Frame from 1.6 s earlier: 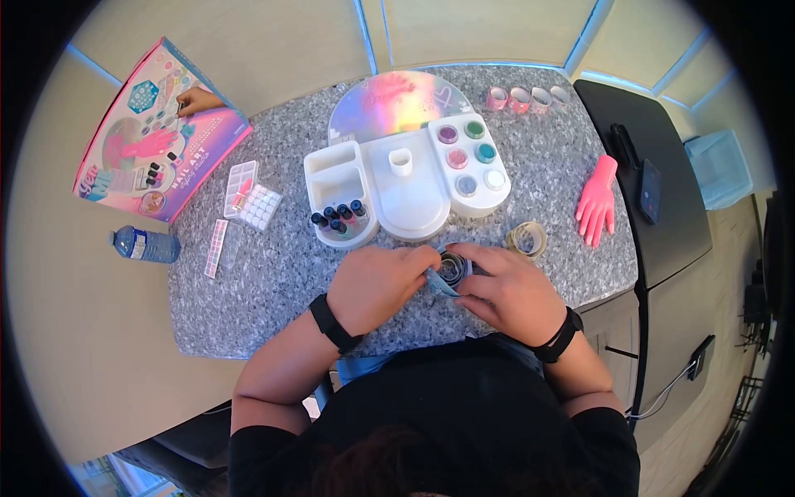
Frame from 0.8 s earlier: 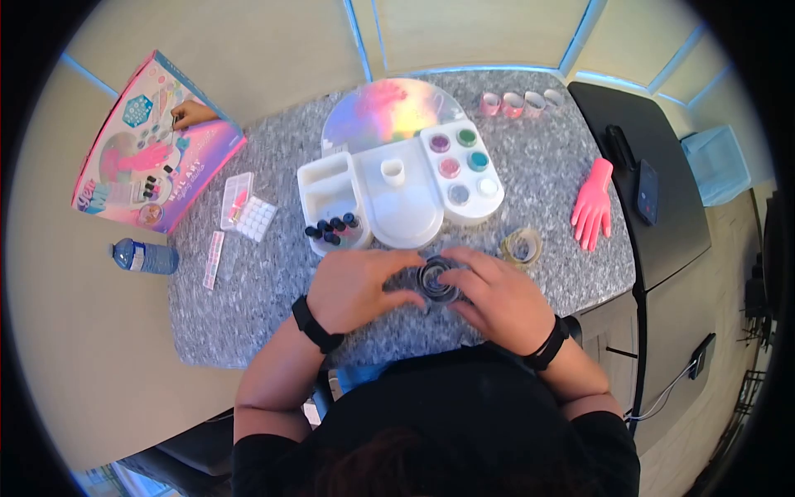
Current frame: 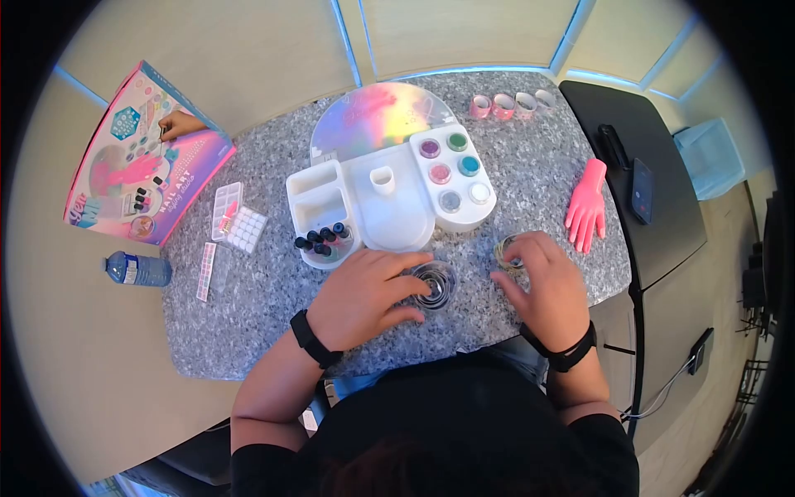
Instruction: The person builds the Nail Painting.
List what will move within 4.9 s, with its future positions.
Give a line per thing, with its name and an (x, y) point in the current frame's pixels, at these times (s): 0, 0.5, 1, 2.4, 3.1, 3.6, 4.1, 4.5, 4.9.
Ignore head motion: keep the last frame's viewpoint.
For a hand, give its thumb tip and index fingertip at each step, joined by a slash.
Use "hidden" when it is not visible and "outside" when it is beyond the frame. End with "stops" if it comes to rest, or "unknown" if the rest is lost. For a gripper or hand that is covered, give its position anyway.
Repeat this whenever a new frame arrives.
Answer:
yellow patterned nail foil roll: (509, 252) (446, 288) (424, 307) (411, 269) (416, 296) (414, 294) (415, 295) (410, 309) (413, 277)
light blue nail foil strip: hidden hidden hidden (418, 298) (431, 277) (438, 272) stops
left hand: (416, 308)/(420, 292) (437, 336)/(442, 288) (415, 326)/(394, 297) (390, 268)/(382, 265) (392, 270)/(383, 270) (382, 258)/(373, 262) (395, 277)/(386, 277) (404, 293)/(402, 290) (380, 271)/(400, 254)
right hand: (498, 276)/(509, 256) (463, 311)/(464, 295) (453, 326)/(459, 308) (453, 333)/(451, 319) (465, 296)/(446, 278) (462, 281)/(459, 276) (467, 291)/(461, 283) (451, 327)/(434, 309) (457, 333)/(466, 319)

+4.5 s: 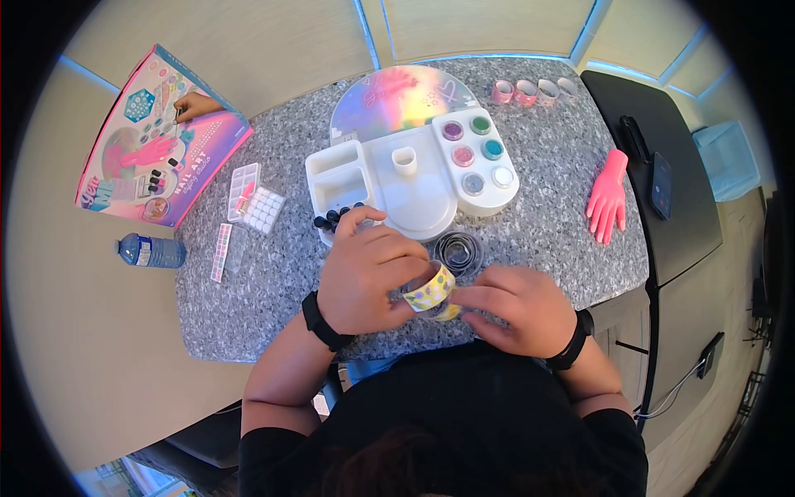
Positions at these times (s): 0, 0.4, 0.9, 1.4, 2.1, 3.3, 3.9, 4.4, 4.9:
dark coil of nested nail foils: (457, 253) (457, 253) (457, 253) (439, 275) (433, 282) hidden hidden hidden hidden
yellow patterned nail foil roll: (431, 292) (434, 259) (454, 246) (441, 271) (438, 282) (312, 193) (322, 194) stops
light blue nail foil strip: (458, 251) (458, 251) (458, 251) (439, 276) (434, 282) hidden hidden hidden hidden
pink floral nail foil roll: (525, 93) (525, 93) (525, 93) (525, 93) (525, 93) (525, 93) (525, 93) (520, 99) (513, 106)
left hand: (424, 276)/(423, 272) (400, 252)/(422, 235) (400, 263)/(420, 245) (416, 267)/(423, 252) (427, 274)/(427, 254) (295, 167)/(292, 170) (302, 169)/(298, 176) (269, 165)/(282, 160) (291, 177)/(305, 175)
right hand: (471, 312)/(455, 293) (477, 319)/(486, 304) (498, 266)/(501, 252) (467, 291)/(456, 256) (462, 295)/(453, 252) (334, 195)/(309, 149) (344, 178)/(334, 165) (491, 82)/(484, 59) (518, 99)/(512, 97)

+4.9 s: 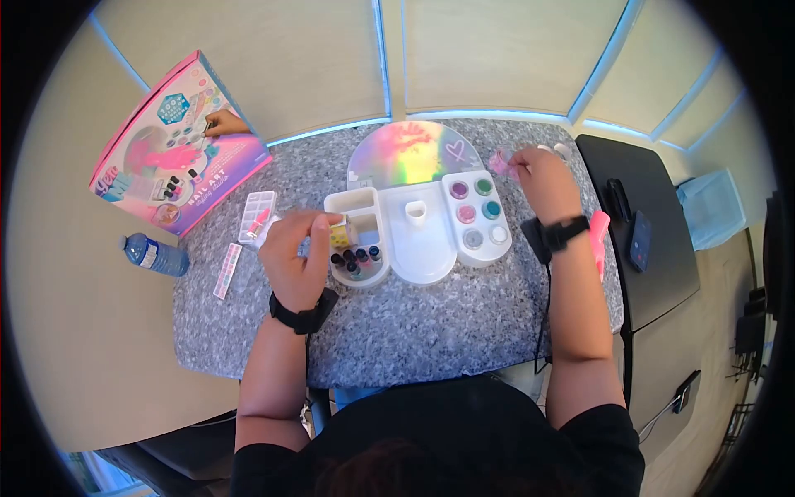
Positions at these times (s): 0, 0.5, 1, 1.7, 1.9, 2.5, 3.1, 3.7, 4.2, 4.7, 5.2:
pink nail foil roll: (499, 164) (437, 325) (430, 322) (438, 326) (435, 318) (434, 314) (436, 316) (434, 316) (431, 317) (431, 317) (437, 316)
pink floral nail foil roll: (513, 170) (451, 298) (439, 314) (440, 328) (437, 320) (437, 314) (437, 317) (436, 317) (431, 317) (431, 317) (437, 316)
pale translucent nail foil roll: (543, 150) (543, 150) (543, 150) (543, 150) (543, 150) (543, 156) (493, 296) (458, 317) (431, 320) (430, 317) (438, 316)
white patterned nail foil roll: (562, 152) (562, 152) (562, 152) (562, 152) (562, 152) (559, 151) (508, 285) stops
left hand: (320, 215)/(332, 215) (422, 295)/(422, 288) (433, 337)/(426, 320) (420, 346)/(417, 335) (420, 345)/(424, 328) (428, 357)/(433, 328) (433, 351)/(449, 309) (430, 348)/(420, 327) (412, 337)/(410, 326) (402, 332)/(398, 320) (422, 345)/(430, 317)
right hand: (518, 164)/(513, 162) (457, 326)/(452, 317) (448, 335)/(444, 324) (449, 351)/(454, 342) (449, 347)/(451, 334) (556, 164)/(548, 154) (511, 311)/(506, 306) (466, 334)/(467, 327) (453, 333)/(458, 331) (452, 331)/(456, 321) (485, 323)/(487, 303)

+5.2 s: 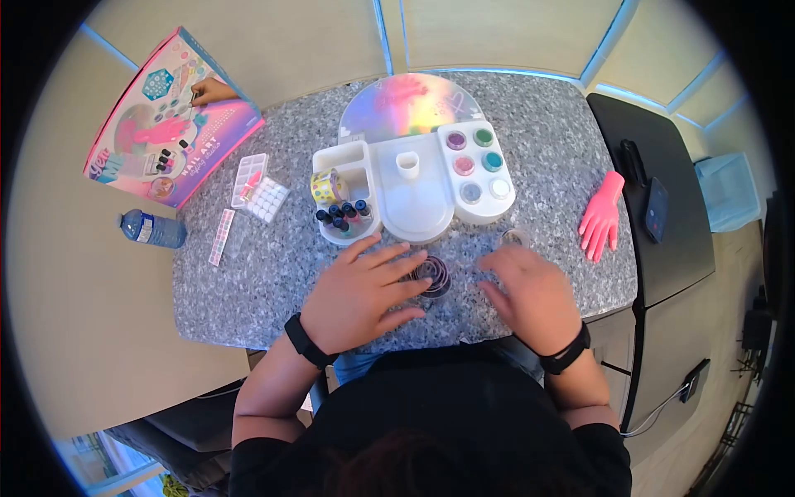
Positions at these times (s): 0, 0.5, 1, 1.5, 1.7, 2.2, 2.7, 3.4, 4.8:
pink nail foil roll: (431, 277) (436, 282) (435, 291) (434, 291) (434, 291) (434, 291) (416, 285) (408, 287) (356, 224)
pink floral nail foil roll: (431, 277) (436, 282) (435, 291) (434, 291) (434, 291) (434, 291) (416, 285) (408, 287) (356, 224)
pale translucent nail foil roll: (432, 277) (437, 282) (435, 292) (434, 291) (434, 291) (434, 291) (416, 285) (408, 287) (358, 224)
white patterned nail foil roll: (513, 240) (504, 240) (468, 273) (446, 294) (444, 289) (423, 296) (414, 280) (408, 282) (368, 220)
left hand: (414, 309)/(424, 278) (417, 321)/(436, 287) (423, 309)/(426, 297) (403, 302)/(408, 292) (400, 309)/(397, 294) (395, 328)/(387, 288) (402, 290)/(389, 259) (387, 274)/(385, 261) (335, 233)/(295, 185)
right hand: (484, 287)/(486, 264) (507, 270)/(502, 261) (482, 299)/(483, 283) (470, 322)/(462, 302) (472, 318)/(464, 303) (456, 320)/(457, 305) (440, 311)/(432, 295) (440, 310)/(429, 295) (379, 231)/(369, 184)

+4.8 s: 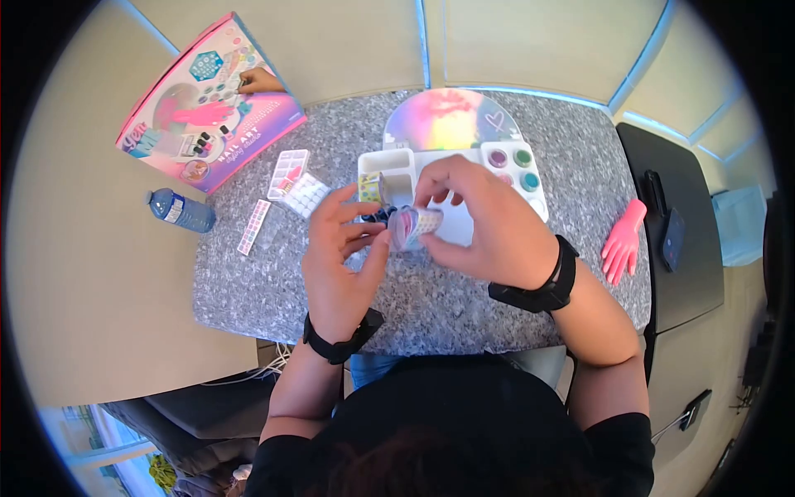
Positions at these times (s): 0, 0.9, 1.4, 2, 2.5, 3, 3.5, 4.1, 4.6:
pink nail foil roll: (409, 227) (395, 190) hidden hidden hidden hidden hidden hidden hidden
pink floral nail foil roll: (409, 227) (395, 190) hidden hidden hidden hidden hidden hidden hidden
pale translucent nail foil roll: (411, 227) (397, 190) hidden hidden hidden hidden hidden hidden hidden
white patterned nail foil roll: (419, 225) (398, 189) (418, 230) stops
clear plastic false nail case: (288, 173) (288, 173) (292, 166) (309, 128) (378, 165) (384, 180) (391, 178) (380, 179) (379, 179)
white sheet of adhesive nail tabs: (306, 195) (306, 195) (306, 195) (306, 195) (316, 198) (326, 202) (340, 173) (388, 198) (388, 204)
colorful nail sticker sheet: (253, 226) (253, 226) (253, 226) (253, 226) (253, 226) (253, 226) (253, 226) (256, 217) (270, 225)
left hand: (381, 234)/(348, 183) (347, 253)/(348, 204) (291, 158)/(269, 143) (329, 138)/(300, 98) (359, 171)/(351, 138) (337, 215)/(331, 154) (361, 189)/(307, 128) (263, 227)/(245, 197) (285, 244)/(265, 208)
right hand: (429, 236)/(427, 190) (406, 197)/(403, 168) (420, 226)/(403, 192) (428, 184)/(411, 146) (409, 168)/(398, 130) (417, 177)/(389, 136) (396, 186)/(385, 149) (405, 190)/(400, 188) (411, 187)/(395, 176)

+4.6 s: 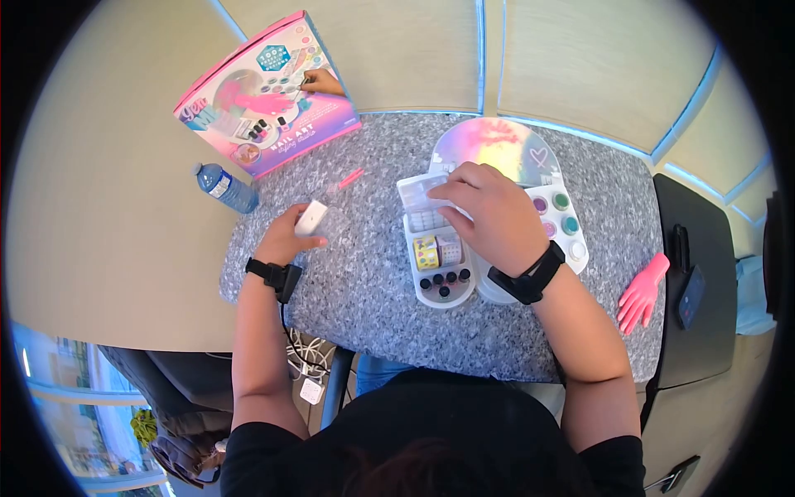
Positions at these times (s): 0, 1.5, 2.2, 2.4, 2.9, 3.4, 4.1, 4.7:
clear plastic false nail case: (422, 195) (423, 198) (403, 195) stops
colorful nail sticker sheet: (311, 219) (368, 221) (423, 238) (433, 203) (424, 220) (426, 218) (426, 218) hidden
small pink nail file: (350, 179) (350, 179) (350, 179) (350, 179) (350, 179) (348, 187) (360, 195) (470, 167)
small clear sheet of nail gems: (333, 189) (333, 189) (333, 189) (333, 189) (339, 192) (344, 193) (343, 211) (421, 216)
left hand: (321, 239)/(308, 202) (375, 222)/(380, 205) (420, 275)/(434, 270) (395, 239)/(411, 229) (345, 192)/(335, 177) (338, 187)/(336, 181) (347, 197)/(346, 195) (420, 186)/(430, 159)
right hand: (450, 208)/(437, 195) (451, 201)/(454, 193) (425, 218)/(438, 213) (444, 184)/(449, 172) (436, 218)/(436, 212) (430, 219)/(426, 197) (425, 220)/(421, 195) (461, 191)/(458, 162)

